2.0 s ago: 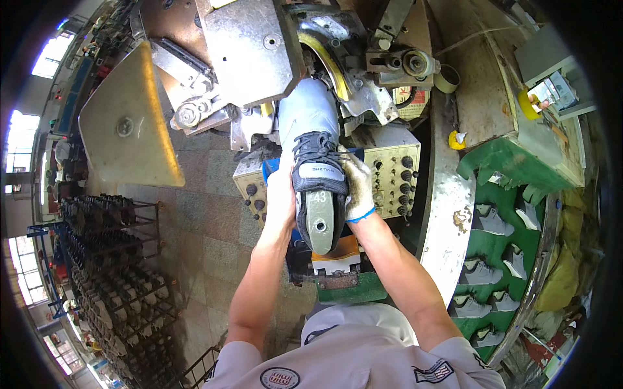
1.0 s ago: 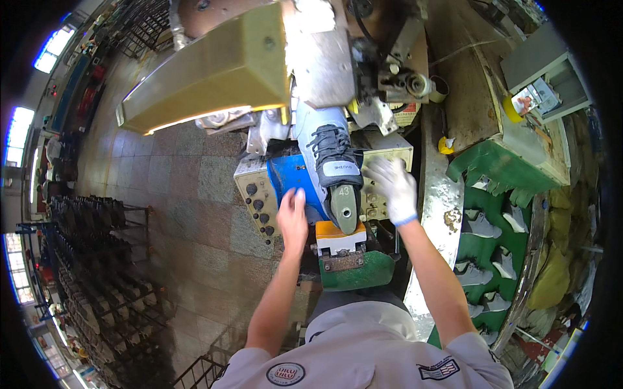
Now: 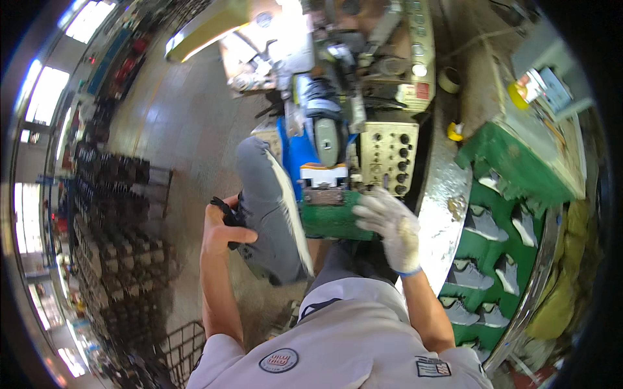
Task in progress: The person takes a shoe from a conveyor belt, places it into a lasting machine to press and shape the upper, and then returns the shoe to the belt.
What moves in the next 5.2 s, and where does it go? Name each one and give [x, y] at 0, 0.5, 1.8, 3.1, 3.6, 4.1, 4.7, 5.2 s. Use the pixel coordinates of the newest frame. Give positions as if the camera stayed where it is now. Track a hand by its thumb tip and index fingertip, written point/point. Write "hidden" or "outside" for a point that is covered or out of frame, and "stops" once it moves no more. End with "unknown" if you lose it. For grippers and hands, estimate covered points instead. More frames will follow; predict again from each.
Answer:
gray shoe on last: [322, 112] [322, 112] [322, 112] [322, 112] [322, 112] [287, 173] [438, 269] [475, 363]
gray shoe on last: [273, 212] [456, 316] hidden hidden hidden hidden hidden [461, 377]
gray shoe on last: [458, 312] [458, 312] [354, 165] [320, 111] [317, 116] [317, 116] [317, 116] hidden
left hand: [255, 233]/[259, 201] [330, 135]/[306, 125] [324, 140]/[323, 133] [299, 110]/[319, 115] [310, 166]/[300, 162] [317, 202]/[301, 190] [387, 214]/[384, 191] [447, 305]/[447, 293]
right hand: [409, 217]/[379, 191] [481, 302]/[473, 294] [382, 153]/[367, 148] [345, 104]/[336, 115] [400, 137]/[386, 130] [428, 200]/[426, 196] [448, 225]/[424, 208] [468, 335]/[460, 332]

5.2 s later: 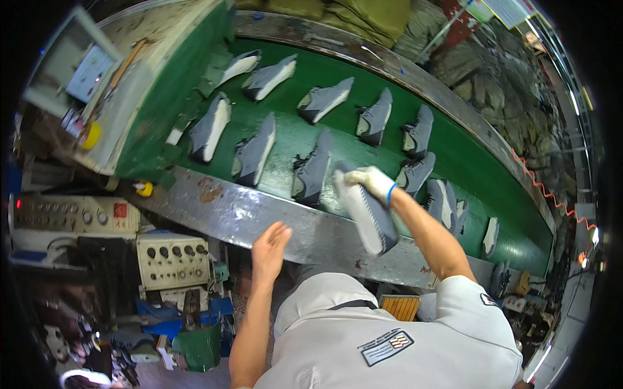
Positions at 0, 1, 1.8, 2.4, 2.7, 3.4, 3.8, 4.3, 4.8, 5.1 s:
gray shoe on last: [365, 209] hidden hidden hidden hidden hidden hidden hidden [405, 209] [405, 209]
gray shoe on last: hidden hidden hidden hidden hidden [199, 316] [210, 378] [251, 253] [375, 199] [375, 199]
gray shoe on last: [311, 168] [167, 307] [131, 346] [135, 342] [133, 343] [131, 345] [131, 345] hidden hidden hidden
gray shoe on last: [418, 133] [418, 133] [418, 133] [418, 133] [418, 133] [418, 133] [418, 133] [418, 133] [418, 133] [431, 139]
left hand: [289, 232]/[281, 223] [140, 317]/[143, 312] [131, 353]/[132, 343] [140, 347]/[140, 334] [140, 345]/[140, 332] [211, 325]/[200, 331] outside [216, 250]/[222, 233] [274, 231]/[268, 231] [267, 254]/[265, 258]
right hand: [349, 177]/[347, 185] [159, 286]/[159, 285] [119, 329]/[120, 326] [127, 321]/[134, 327] [122, 320]/[131, 326] [150, 288]/[151, 282] [159, 349]/[160, 337] [239, 235]/[228, 232] [410, 138]/[426, 141] [430, 137]/[434, 145]

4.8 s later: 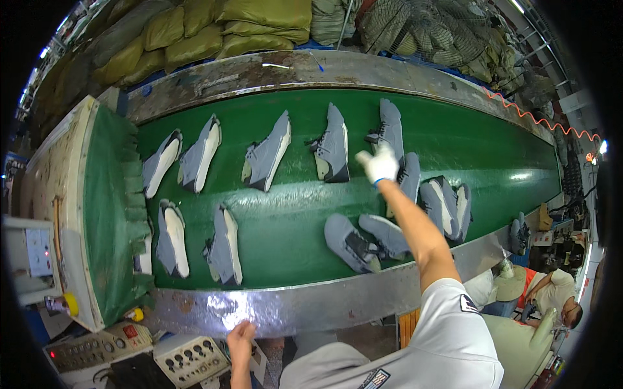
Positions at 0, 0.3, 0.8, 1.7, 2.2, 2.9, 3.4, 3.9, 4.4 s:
gray shoe on last: [388, 128] [391, 135] [277, 238] outside outside outside outside outside hidden
left hand: [252, 327]/[249, 323] [258, 343]/[259, 343] [215, 329]/[210, 316] outside outside outside [242, 385]/[249, 388] outside outside
right hand: [359, 155]/[382, 145] [388, 128]/[397, 133] [272, 238]/[269, 242] outside outside outside outside/[177, 384] outside outside

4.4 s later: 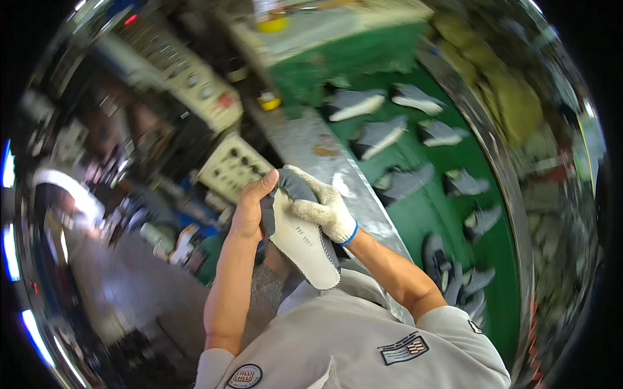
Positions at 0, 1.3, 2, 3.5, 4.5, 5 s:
gray shoe on last: [300, 229] [486, 246] hidden hidden hidden hidden
gray shoe on last: hidden hidden hidden hidden [179, 283] [332, 209]
gray shoe on last: [482, 222] [491, 206] [166, 221] [139, 215] [146, 218] [146, 218]
left hand: [264, 174]/[282, 177] [346, 201]/[342, 203] [173, 221]/[173, 217] [151, 220]/[163, 206] [198, 292]/[172, 296] [161, 236]/[142, 239]
right hand: [298, 207]/[293, 171] [479, 238]/[463, 215] [207, 194]/[201, 199] [160, 185]/[163, 195] [201, 245]/[204, 223] [334, 185]/[327, 174]

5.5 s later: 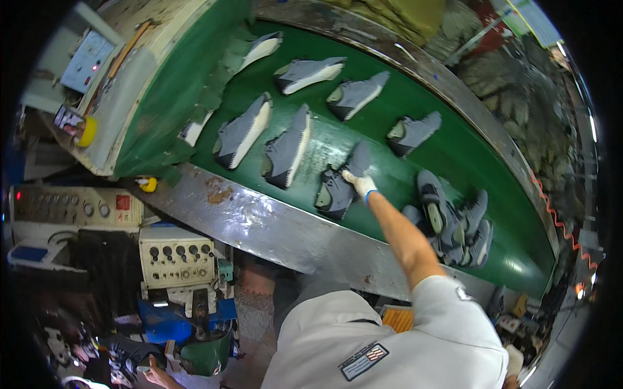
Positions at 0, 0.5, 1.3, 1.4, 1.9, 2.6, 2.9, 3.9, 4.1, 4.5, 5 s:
gray shoe on last: [138, 359] [138, 359] [138, 359] [138, 359] [138, 359] [138, 359] [184, 375] [350, 223] [387, 210] stops
gray shoe on last: [343, 182] [211, 284] [138, 350] [138, 350] [142, 346] [144, 334] [144, 334] hidden hidden hidden hidden
gray shoe on last: [414, 133] [414, 133] [414, 133] [414, 133] [414, 133] [414, 133] [414, 133] [414, 133] [414, 133] [415, 140] [188, 299]
left hand: [152, 359]/[153, 361] [163, 327]/[158, 313] [137, 357]/[134, 353] [137, 356]/[136, 349] [143, 352]/[144, 340] [232, 323]/[212, 333] [223, 339]/[222, 338] [147, 346]/[146, 347] [141, 338]/[141, 339] [144, 336]/[142, 336] [153, 304]/[155, 291]
right hand: [345, 175]/[359, 169] [224, 264]/[213, 268] [125, 339]/[127, 329] [126, 339]/[127, 330] [132, 330]/[137, 332] [160, 290]/[162, 279] [158, 300]/[158, 291] [317, 184]/[334, 184] [394, 146]/[411, 153] [418, 143]/[412, 142] [188, 277]/[185, 281]

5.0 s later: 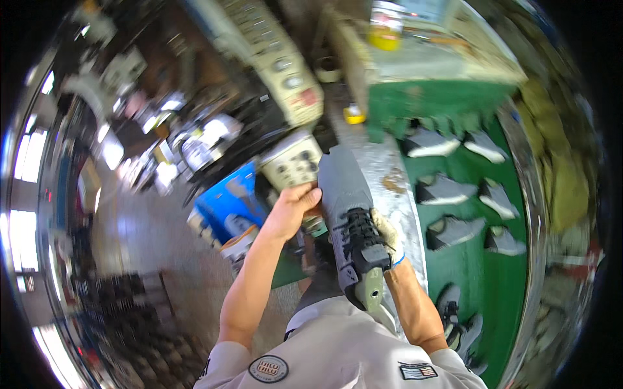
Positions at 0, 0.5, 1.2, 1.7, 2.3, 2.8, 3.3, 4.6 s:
gray shoe on last: hidden hidden hidden hidden [266, 257] [309, 248] [464, 306] hidden
gray shoe on last: [352, 224] [201, 200] [191, 190] [194, 189] [169, 218] stops
gray shoe on last: [455, 231] [455, 231] [455, 231] [455, 231] [455, 231] [455, 231] [455, 231] [218, 196]
left hand: [321, 192]/[327, 185] [189, 196]/[188, 189] [196, 194]/[215, 187] [211, 203]/[220, 197] [233, 255]/[225, 251] [245, 235]/[250, 226] [189, 197]/[175, 204] [187, 198]/[183, 190]
right hand: [376, 213]/[356, 210] [215, 177]/[219, 174] [218, 167]/[218, 176] [234, 167]/[232, 174] [311, 201]/[313, 190] [305, 232]/[293, 226] [462, 259]/[472, 270] [217, 171]/[220, 168]

